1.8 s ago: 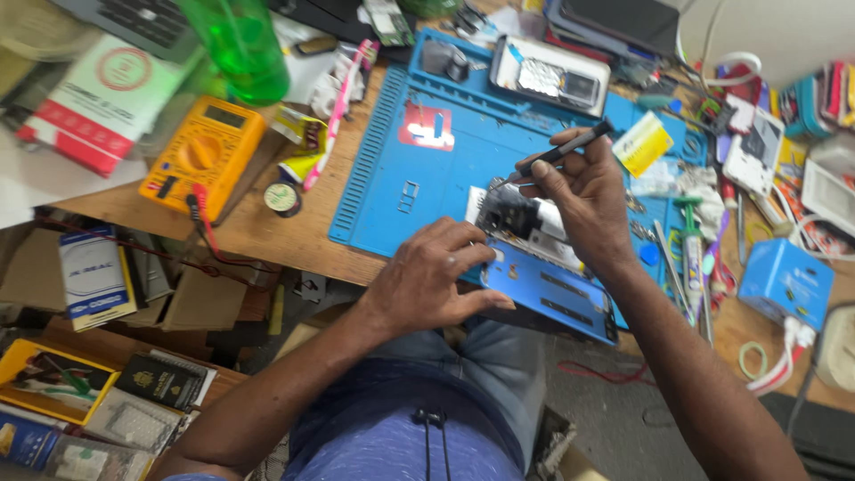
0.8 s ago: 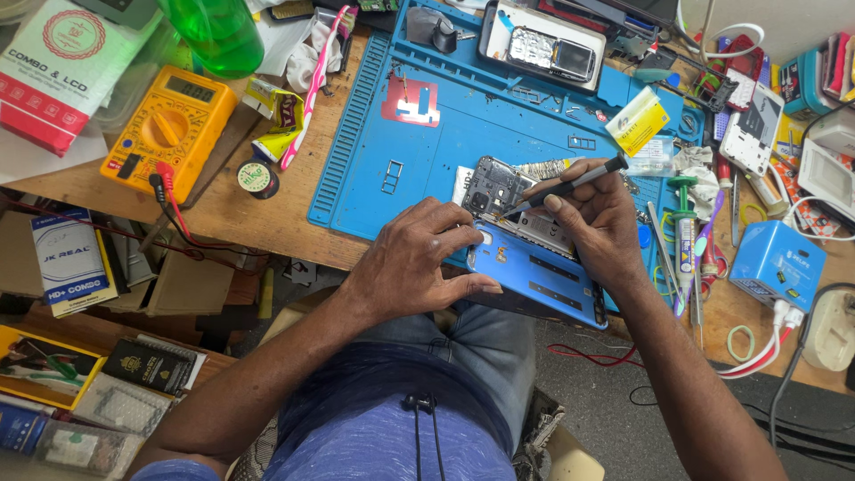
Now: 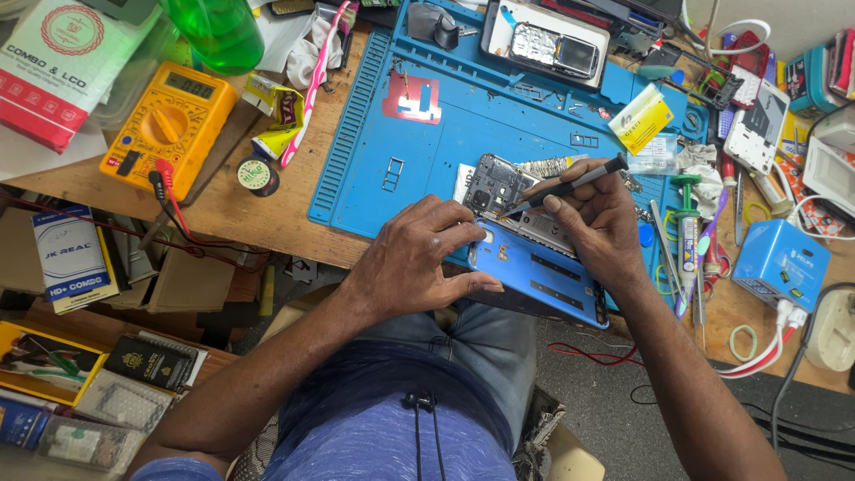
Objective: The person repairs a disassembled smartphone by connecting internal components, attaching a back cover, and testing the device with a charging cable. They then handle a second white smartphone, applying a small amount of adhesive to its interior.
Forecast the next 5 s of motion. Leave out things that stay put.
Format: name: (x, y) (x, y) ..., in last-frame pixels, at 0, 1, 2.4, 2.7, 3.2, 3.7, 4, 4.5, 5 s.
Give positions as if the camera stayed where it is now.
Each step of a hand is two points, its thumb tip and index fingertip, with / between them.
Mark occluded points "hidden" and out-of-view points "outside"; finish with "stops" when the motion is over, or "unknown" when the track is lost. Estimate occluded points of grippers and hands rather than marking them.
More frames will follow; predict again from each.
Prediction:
black precision screwdriver: (564, 187) (562, 189) (561, 188) (559, 191) (538, 194) (538, 193) (533, 194) (536, 196) (501, 131)
blue phone back cover: (538, 274) (539, 276) (540, 276) (539, 276) (536, 276) (538, 275) (546, 282) (550, 282) (551, 287)
left hand: (495, 296)/(479, 240) (497, 300)/(486, 217) (496, 300)/(484, 218) (497, 299)/(484, 216) (502, 293)/(482, 212) (501, 293)/(485, 211) (502, 295)/(482, 215) (508, 302)/(488, 213) (509, 307)/(489, 221)
right hand: (552, 201)/(564, 176) (551, 202)/(564, 177) (549, 204)/(563, 179) (536, 210)/(550, 183) (506, 203)/(531, 143) (523, 203)/(530, 160) (530, 206)/(530, 159) (525, 214)/(542, 149) (491, 147)/(518, 79)

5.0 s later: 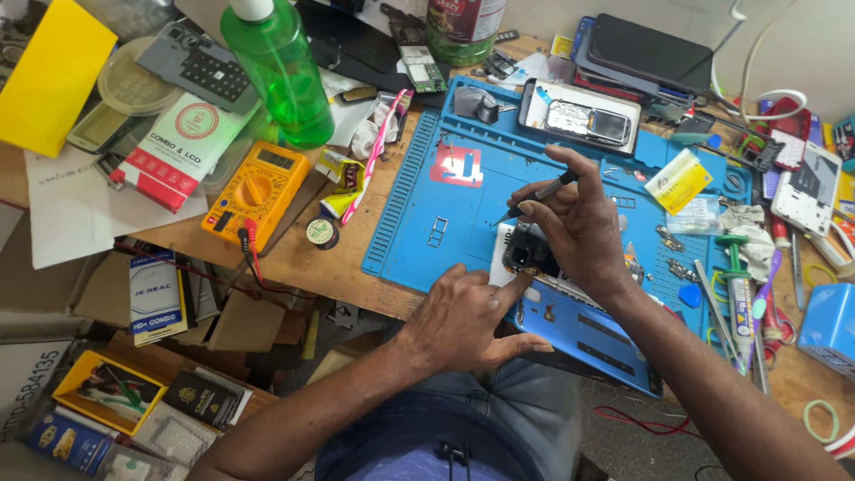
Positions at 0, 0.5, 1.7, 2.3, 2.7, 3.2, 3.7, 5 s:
black precision screwdriver: (537, 195) (581, 219) (578, 234) (582, 232) (552, 251) (556, 239) (543, 251) (604, 242)
blue phone back cover: (588, 337) (581, 333) (577, 327) (576, 327) (578, 329) (577, 324) (583, 336) (567, 325)
left hand: (547, 353)/(527, 273) (543, 352)/(525, 273) (540, 350)/(522, 275) (539, 350)/(520, 274) (540, 347)/(523, 272) (540, 341)/(528, 265) (542, 347)/(524, 272) (526, 352)/(506, 301)
right hand: (528, 208)/(550, 154) (569, 224)/(602, 175) (579, 230)/(606, 187) (579, 232)/(608, 188) (553, 266)/(554, 222) (544, 252)/(550, 212) (540, 261)/(531, 216) (595, 249)/(590, 220)

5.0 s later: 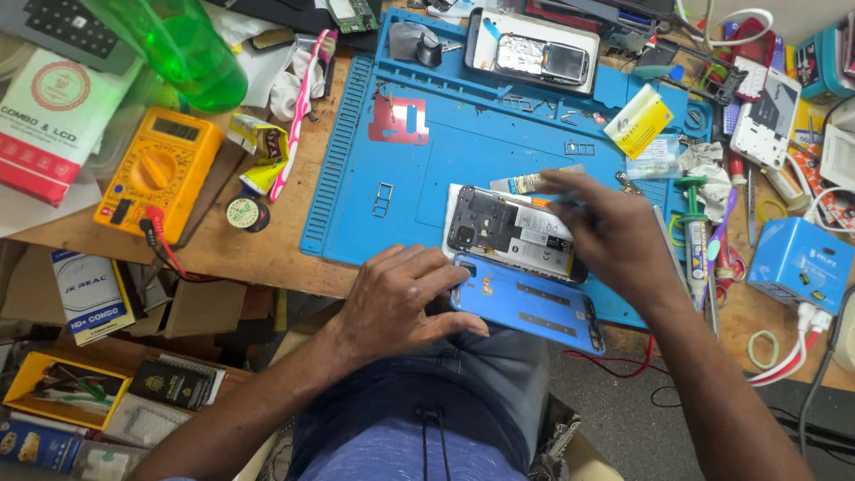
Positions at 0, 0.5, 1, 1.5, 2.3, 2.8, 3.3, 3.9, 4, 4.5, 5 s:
black precision screwdriver: (568, 200) (720, 257) (553, 159) (486, 145) (565, 203) (559, 203) (556, 209) (525, 208) (530, 219) (533, 212) (530, 206)
left hand: (482, 336)/(461, 279) (468, 318)/(462, 278) (455, 306)/(456, 285) stops
right hand: (557, 210)/(552, 176) (810, 242)/(732, 239) (535, 175)/(582, 109) (481, 160)/(510, 100) (551, 207)/(599, 151) (547, 208)/(595, 152) (537, 217)/(584, 159) (514, 226)/(527, 175) (515, 226)/(532, 175) (509, 233)/(515, 172) (512, 226)/(511, 159)

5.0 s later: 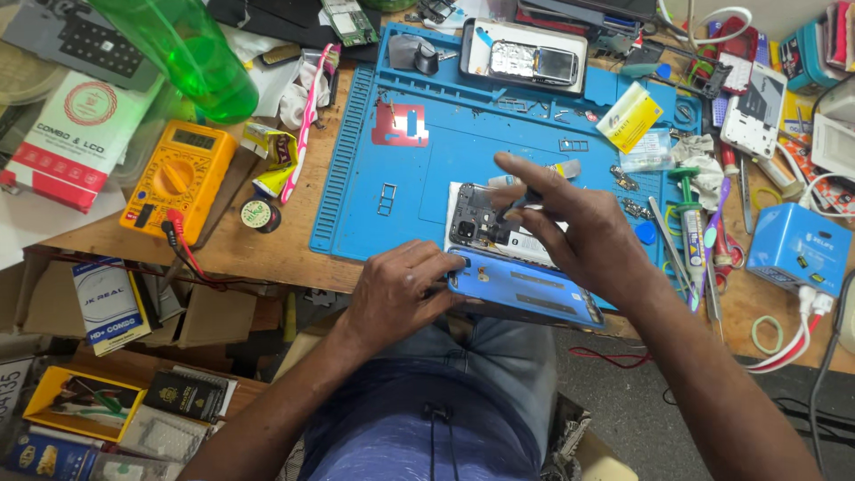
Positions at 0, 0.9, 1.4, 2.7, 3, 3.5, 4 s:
black precision screwdriver: (521, 200) (634, 238) (683, 255) stops
smartphone body with black screen: (512, 230) (514, 211) (552, 236) (534, 253) (525, 231) (548, 215) (558, 221)
blue phone back cover: (524, 286) (509, 247) (544, 267) (550, 262) (533, 225) (560, 216) (569, 223)
red charging cable with white plug: (623, 365) (623, 365) (649, 375) (574, 347) stops
left hand: (459, 297)/(458, 264) (451, 225)/(439, 217) (530, 318)/(586, 222) (525, 287)/(585, 225) (476, 239)/(437, 169) (560, 243)/(516, 162) (568, 264)/(542, 157)
right hand: (508, 222)/(502, 159) (615, 257)/(611, 235) (615, 276)/(616, 259) (558, 304)/(581, 258) (570, 290)/(585, 253) (575, 290)/(585, 255) (576, 293)/(589, 236)

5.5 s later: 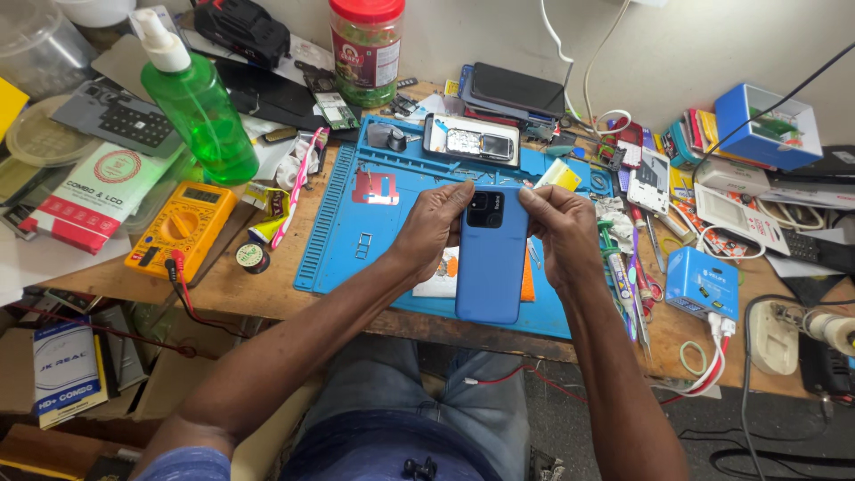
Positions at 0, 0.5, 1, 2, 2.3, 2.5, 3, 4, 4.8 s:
smartphone body with black screen: (492, 255) (491, 211) (497, 198) (501, 235) (477, 236) (467, 247) (479, 256) (483, 247) (494, 251)
blue phone back cover: (492, 255) (491, 211) (497, 198) (508, 215) (481, 218) (470, 236) (482, 243) (489, 238) (496, 238)
left hand: (468, 183)/(488, 205) (479, 143)/(498, 159) (478, 219)/(485, 207) (488, 213)/(501, 198) (447, 219)/(450, 204) (456, 242)/(460, 228) (451, 240)/(463, 226) (477, 240)/(482, 226) (448, 237)/(448, 214)
right hand: (526, 192)/(521, 206) (528, 171)/(519, 177) (500, 247)/(533, 190) (520, 232)/(528, 202) (504, 250)/(509, 228) (491, 259)/(494, 240) (503, 269)/(503, 238) (499, 259)/(502, 236) (524, 265)/(525, 246)

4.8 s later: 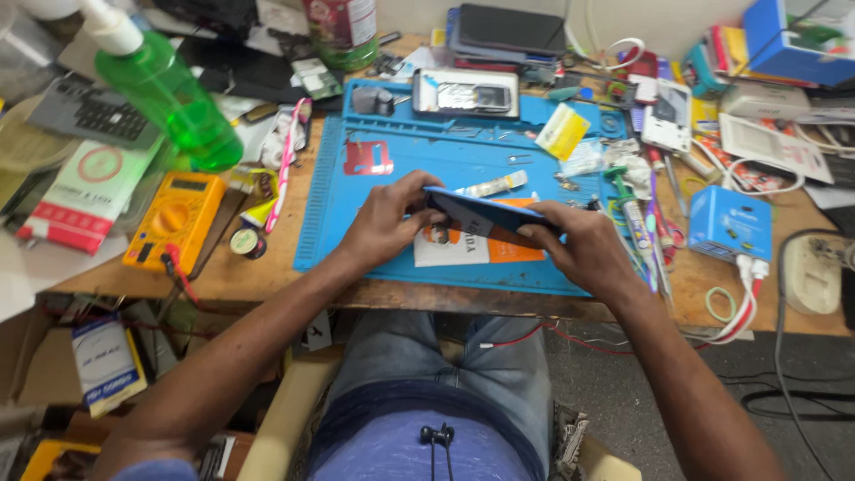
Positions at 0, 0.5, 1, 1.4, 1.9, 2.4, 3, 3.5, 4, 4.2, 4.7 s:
smartphone body with black screen: (490, 220) (470, 222) (290, 181) (409, 215) (450, 212) (449, 210) (455, 205) (378, 139) (402, 150) (424, 142) (452, 131)
blue phone back cover: (492, 206) (466, 205) (438, 204) (414, 204) (458, 208) (453, 208) (458, 196) hidden hidden hidden hidden
red charging cable with white plug: (542, 326) (542, 326) (542, 326) (542, 326) (542, 326) (542, 326) (542, 326) (555, 324) (566, 340) (589, 359) (522, 351)
small SIM card tray: (347, 231) (347, 231) (363, 217) (487, 158) (498, 198) hidden hidden hidden hidden hidden hidden
left hand: (439, 210)/(437, 185) (446, 222)/(454, 204) (291, 176)/(273, 134) (391, 222)/(399, 203) (428, 219)/(439, 204) (434, 220)/(444, 204) (427, 219)/(426, 201) (378, 155)/(366, 116) (403, 151)/(394, 129) (418, 137)/(424, 140) (450, 125)/(453, 127)
right hand: (526, 233)/(525, 211) (485, 248)/(478, 232) (367, 234)/(365, 206) (498, 166)/(487, 163) (502, 203)/(507, 196) (492, 217)/(487, 189) (520, 232)/(520, 210) (485, 363)/(480, 344) (467, 363)/(469, 358) (499, 378)/(487, 368) (498, 174)/(485, 184)

